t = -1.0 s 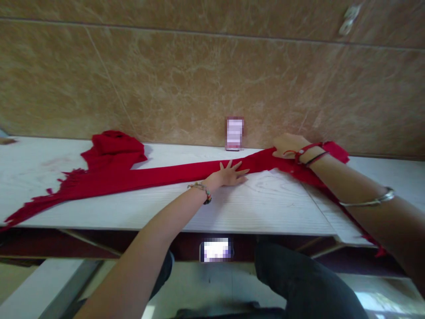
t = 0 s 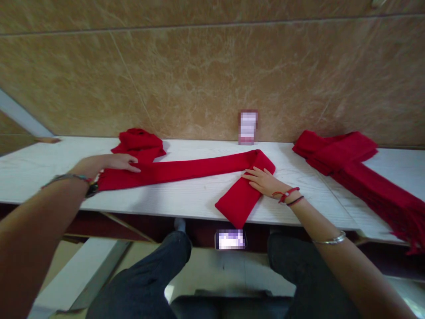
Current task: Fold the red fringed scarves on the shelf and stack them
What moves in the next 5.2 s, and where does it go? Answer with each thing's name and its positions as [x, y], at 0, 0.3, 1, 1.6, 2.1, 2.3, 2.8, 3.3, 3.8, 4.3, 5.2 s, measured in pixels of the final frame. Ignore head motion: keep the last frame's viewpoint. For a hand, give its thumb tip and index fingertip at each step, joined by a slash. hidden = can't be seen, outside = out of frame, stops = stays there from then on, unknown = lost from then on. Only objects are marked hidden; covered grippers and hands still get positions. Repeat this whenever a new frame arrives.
red fringed scarf: [203, 167] [210, 161] [234, 173] [233, 177] [237, 184] [238, 179] [235, 175] [235, 175] [243, 180] [245, 180] [249, 175]
right hand: [249, 182]/[241, 177] [250, 183]/[241, 177] [242, 190]/[238, 183] [249, 187]/[245, 188] [246, 166]/[244, 165] [244, 161]/[241, 159] [252, 175]/[246, 168] [254, 179]/[244, 172] [274, 184]/[285, 162] [297, 191]/[296, 189] [290, 198]/[278, 207]

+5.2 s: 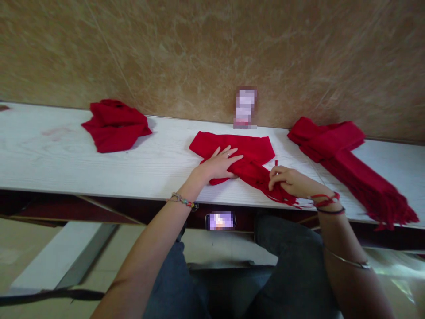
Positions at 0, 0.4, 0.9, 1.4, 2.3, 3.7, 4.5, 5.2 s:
red fringed scarf: [242, 159] [241, 161] [242, 159] [243, 161] [245, 165] [241, 164] [241, 167] [244, 171]
left hand: [234, 176]/[243, 158] [237, 180]/[240, 157] [239, 176]/[252, 165] [241, 171]/[254, 170] [239, 183]/[250, 161] [220, 170]/[224, 160] [226, 176]/[238, 159] [243, 179]/[241, 163]
right hand: [282, 183]/[270, 191] [254, 182]/[245, 180] [277, 169]/[269, 169] [289, 176]/[283, 181] [255, 142]/[259, 131] [253, 161]/[246, 158] [255, 154]/[244, 152] [244, 154]/[239, 147]

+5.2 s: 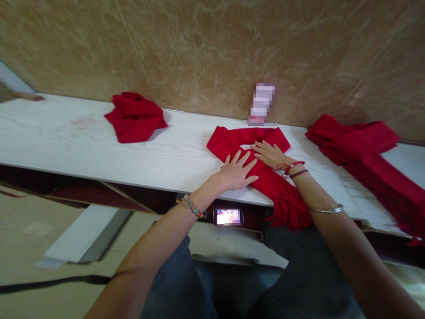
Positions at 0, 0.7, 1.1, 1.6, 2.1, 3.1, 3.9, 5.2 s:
red fringed scarf: [258, 168] [259, 168] [254, 166] [251, 163] [254, 163] [255, 165] [252, 161] [252, 160]
left hand: [257, 177]/[255, 160] [256, 174]/[256, 162] [216, 136]/[209, 133] [214, 135]/[212, 132] [234, 156]/[235, 148] [246, 167]/[244, 150] [233, 177]/[259, 175] [239, 135]/[236, 132]
right hand: [258, 151]/[253, 144] [267, 162]/[256, 160] [278, 136]/[278, 137] [279, 139]/[280, 138] [276, 137]/[279, 130] [267, 184]/[258, 176] [286, 136]/[286, 132] [268, 137]/[263, 129]

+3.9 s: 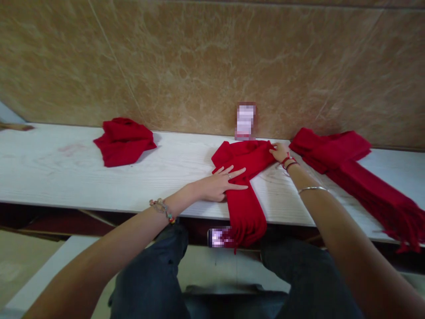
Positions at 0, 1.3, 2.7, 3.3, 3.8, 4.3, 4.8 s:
left hand: [223, 194]/[248, 190] [227, 152]/[225, 149] [221, 148]/[217, 143] [218, 150]/[218, 139] [225, 157]/[219, 142] [221, 153]/[222, 143] [226, 157]/[228, 145]
right hand: [272, 149]/[272, 145] [254, 151]/[249, 144] [236, 157]/[232, 152] [231, 161]/[226, 155] [229, 160]/[223, 156] [233, 188]/[235, 173] [261, 199]/[251, 187]

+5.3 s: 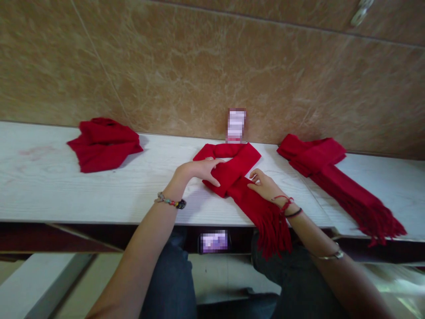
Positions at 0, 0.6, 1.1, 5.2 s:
red fringed scarf: [238, 179] [235, 177] [234, 177] [328, 165]
left hand: [217, 186]/[225, 163] [216, 165]/[222, 154] [230, 175]/[232, 167] [301, 160]/[313, 155]
right hand: [248, 185]/[250, 180] [246, 190]/[245, 184] [249, 160]/[249, 153] [398, 194]/[384, 187]

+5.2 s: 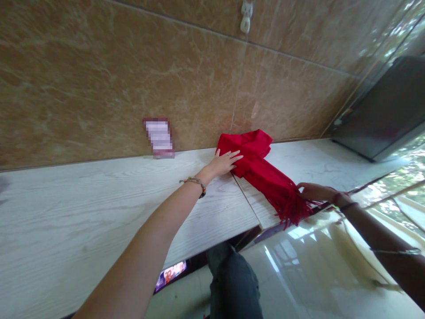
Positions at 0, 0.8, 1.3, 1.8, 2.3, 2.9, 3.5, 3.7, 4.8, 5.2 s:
red fringed scarf: [256, 166] [254, 166] [263, 170] [263, 171] [257, 166] [256, 164] [253, 157] [253, 157] [255, 164] [257, 167]
left hand: [235, 165]/[244, 158] [205, 189]/[214, 175] [266, 183]/[276, 174] [255, 186]/[267, 176] [238, 171]/[251, 156] [227, 158]/[239, 148] [230, 153]/[233, 154] [231, 147]/[235, 150] [247, 164]/[259, 157] [252, 170]/[257, 163]
right hand: [299, 182]/[292, 177] [276, 187]/[277, 173] [290, 198]/[283, 183] [288, 195]/[285, 180] [267, 181]/[263, 174] [260, 176]/[256, 169] [249, 164]/[244, 157] [251, 163]/[245, 152] [262, 192]/[261, 176] [279, 198]/[281, 184]

